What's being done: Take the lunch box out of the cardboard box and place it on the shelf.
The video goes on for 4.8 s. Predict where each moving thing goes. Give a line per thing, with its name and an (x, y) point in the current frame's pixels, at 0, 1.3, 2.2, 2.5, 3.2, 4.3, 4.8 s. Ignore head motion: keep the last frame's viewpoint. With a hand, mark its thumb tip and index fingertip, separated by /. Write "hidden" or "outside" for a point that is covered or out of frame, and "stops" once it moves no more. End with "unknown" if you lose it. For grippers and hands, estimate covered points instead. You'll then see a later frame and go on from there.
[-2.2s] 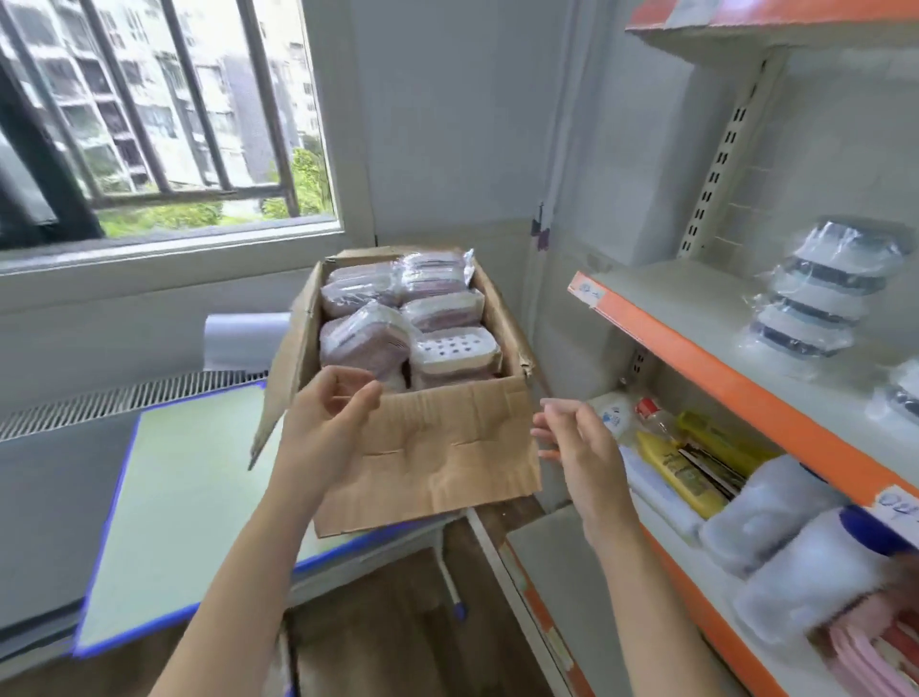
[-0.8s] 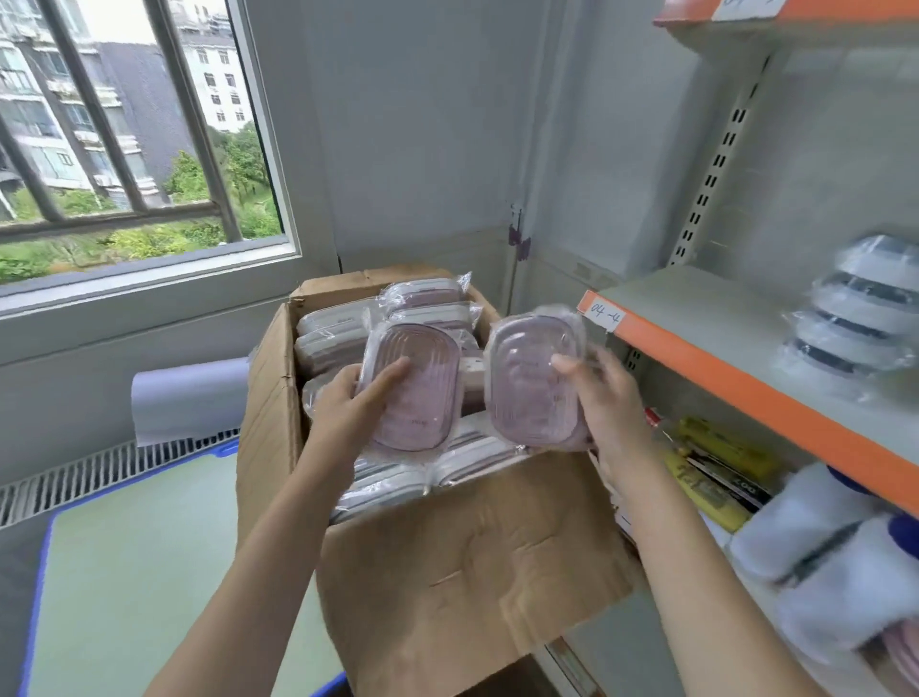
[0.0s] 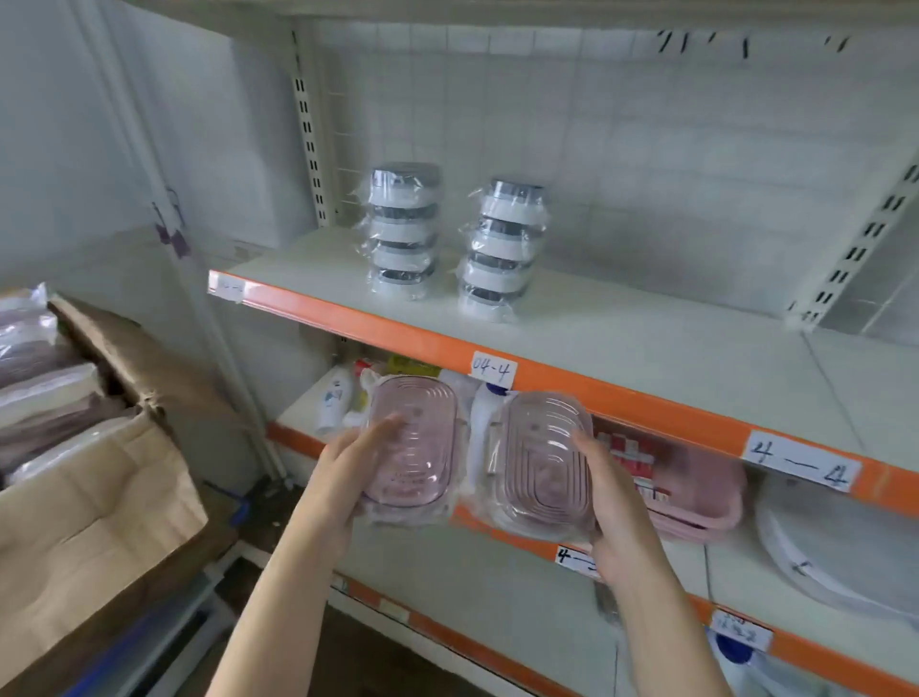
wrapped pink lunch box: (411, 446) (613, 310) (608, 328) stops
wrapped pink lunch box: (541, 463) (701, 281) (624, 281) (621, 285) (619, 295) stops
left hand: (407, 418)/(413, 428) (630, 260)/(609, 260) (629, 262)/(589, 286) (620, 265)/(589, 283) (526, 374)/(535, 376) outside outside
right hand: (568, 433)/(549, 438) (707, 263)/(710, 266) (640, 261)/(640, 279) (648, 264)/(647, 279) (737, 401)/(723, 402) (47, 432)/(33, 450) outside/(7, 378)

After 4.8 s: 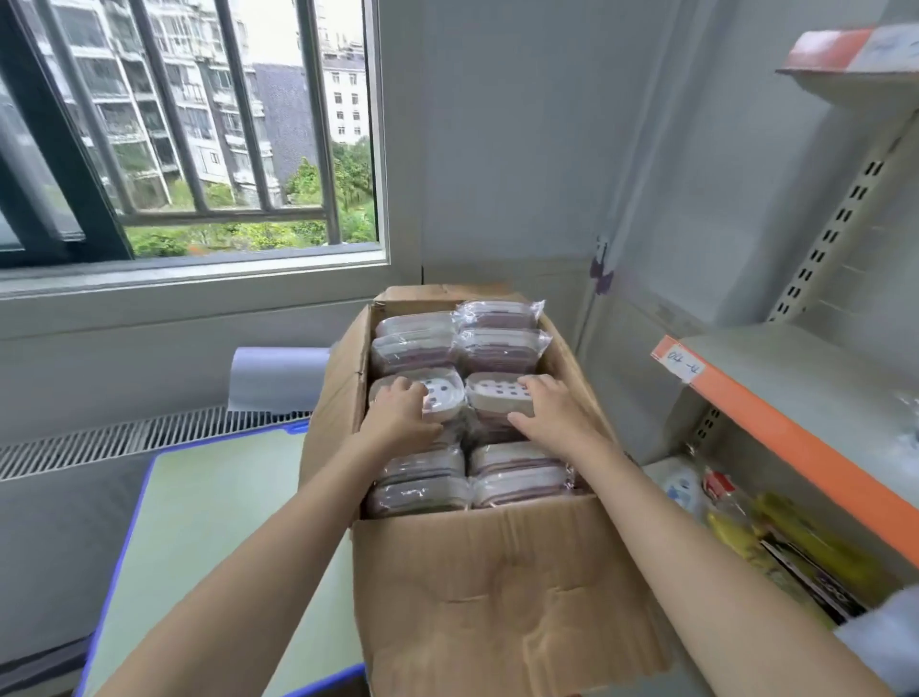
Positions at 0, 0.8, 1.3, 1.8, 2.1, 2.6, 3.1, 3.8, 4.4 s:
wrapped pink lunch box: (422, 394) (457, 391) (696, 589) outside outside outside outside stops
wrapped pink lunch box: (503, 397) (551, 389) (866, 686) outside hidden hidden hidden outside outside
left hand: (439, 423)/(421, 395) (453, 361)/(450, 375) (695, 554)/(712, 559) outside outside outside outside outside outside
right hand: (509, 411)/(518, 380) (562, 380)/(571, 382) (911, 678)/(857, 649) unknown

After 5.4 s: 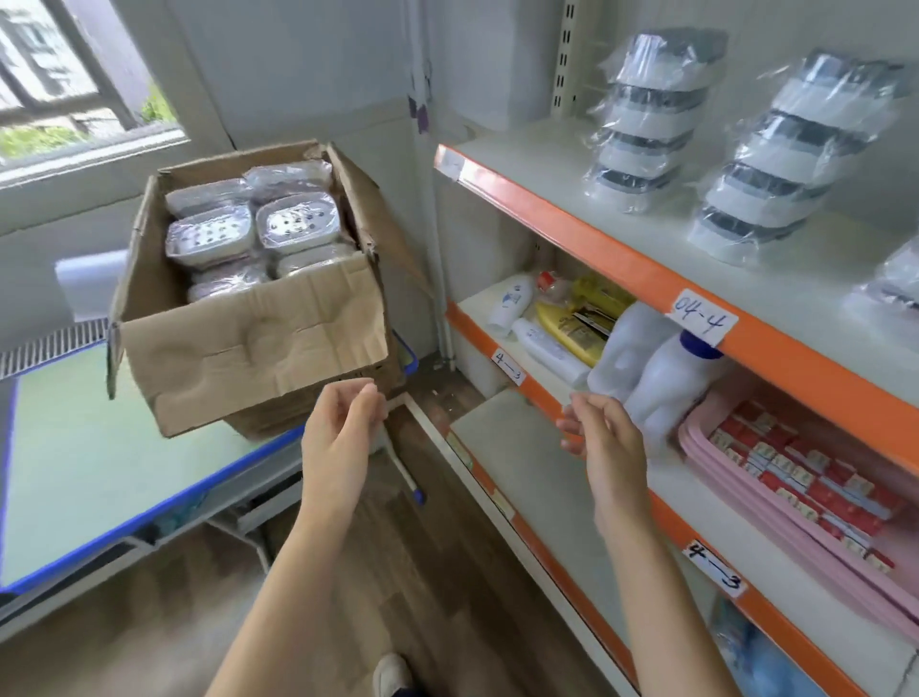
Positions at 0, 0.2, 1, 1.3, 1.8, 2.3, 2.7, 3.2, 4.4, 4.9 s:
wrapped pink lunch box: (211, 234) (211, 234) (205, 220) (221, 235) (211, 195) (254, 229) (419, 253) (824, 317) outside outside
wrapped pink lunch box: (299, 221) (299, 221) (272, 208) (300, 218) (281, 181) (364, 236) (559, 302) outside outside outside
left hand: (369, 385)/(383, 385) (220, 341)/(230, 340) (209, 222)/(202, 213) (221, 260)/(224, 224) (203, 183)/(189, 196) (236, 205)/(261, 207) (410, 230)/(421, 241) (807, 288)/(847, 308) outside outside
right hand: (576, 398)/(565, 404) (439, 339)/(427, 343) (266, 196)/(279, 186) (293, 253)/(289, 202) (271, 188)/(298, 158) (344, 219)/(368, 212) (563, 290)/(556, 281) outside outside outside

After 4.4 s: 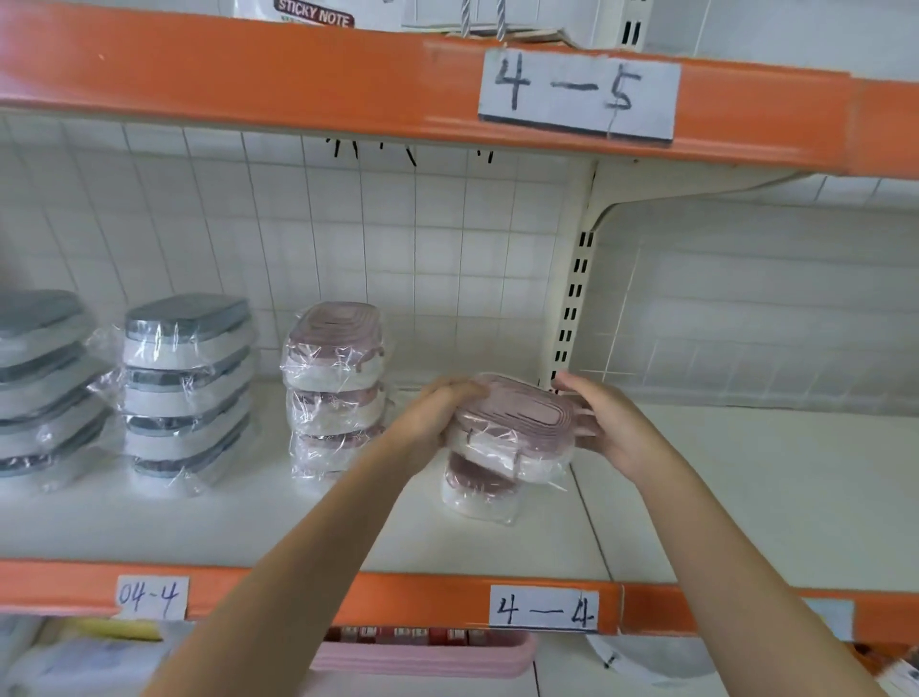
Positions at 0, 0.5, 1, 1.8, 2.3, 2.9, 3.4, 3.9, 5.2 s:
wrapped pink lunch box: (514, 425) (495, 434) (479, 446) stops
left hand: (494, 398)/(491, 389) (486, 431)/(454, 439) (444, 453)/(422, 448) outside unknown
right hand: (552, 375)/(542, 391) (525, 418)/(524, 418) (545, 431)/(538, 437) outside outside unknown

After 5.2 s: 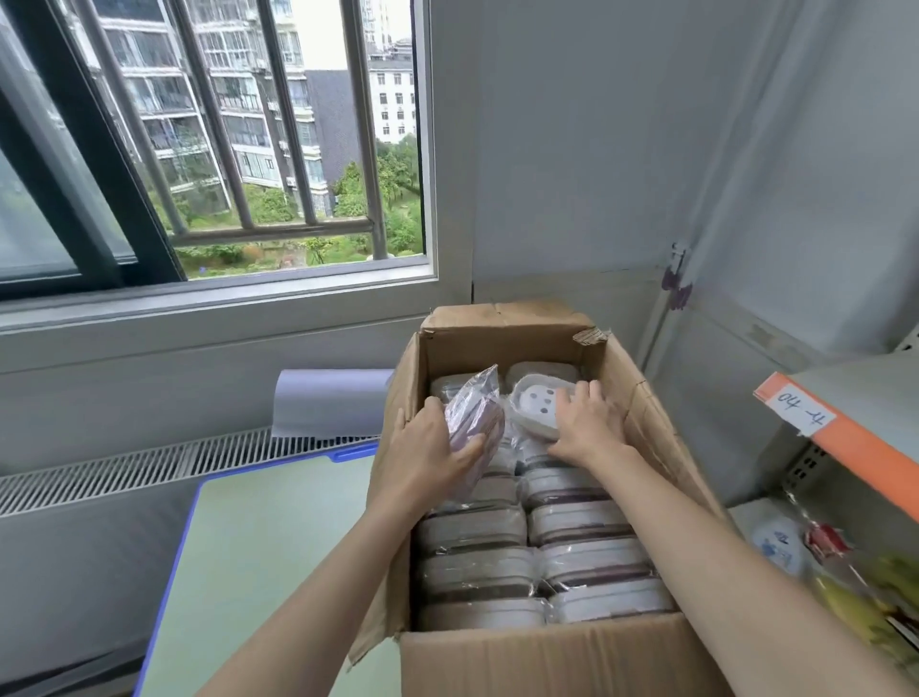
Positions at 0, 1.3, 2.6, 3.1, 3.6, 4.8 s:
wrapped pink lunch box: (471, 420) outside hidden hidden hidden hidden

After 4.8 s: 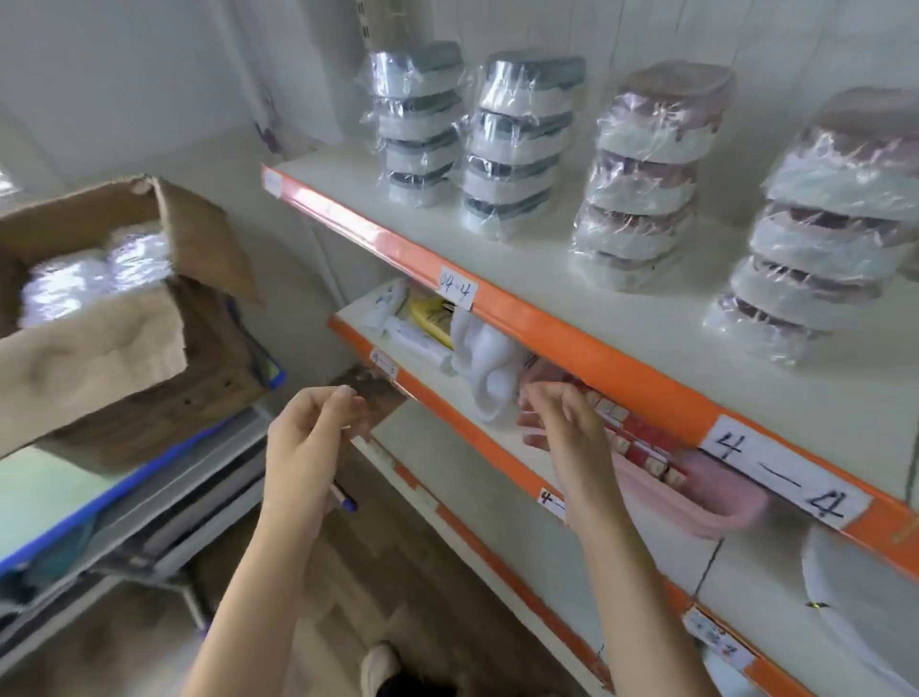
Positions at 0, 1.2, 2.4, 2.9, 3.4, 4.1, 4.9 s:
wrapped pink lunch box: hidden (58, 261) (132, 276) outside outside (372, 407) outside
wrapped pink lunch box: hidden (72, 277) (127, 283) (75, 234) (102, 255) (486, 492) outside
left hand: (342, 388)/(361, 396) outside (130, 297)/(123, 281) outside outside/(19, 239) (350, 395)/(361, 398) outside
right hand: (528, 385)/(521, 397) (51, 248)/(60, 255) (126, 293)/(123, 288) (91, 202)/(83, 216) (46, 236)/(125, 236) (446, 486)/(490, 451) outside

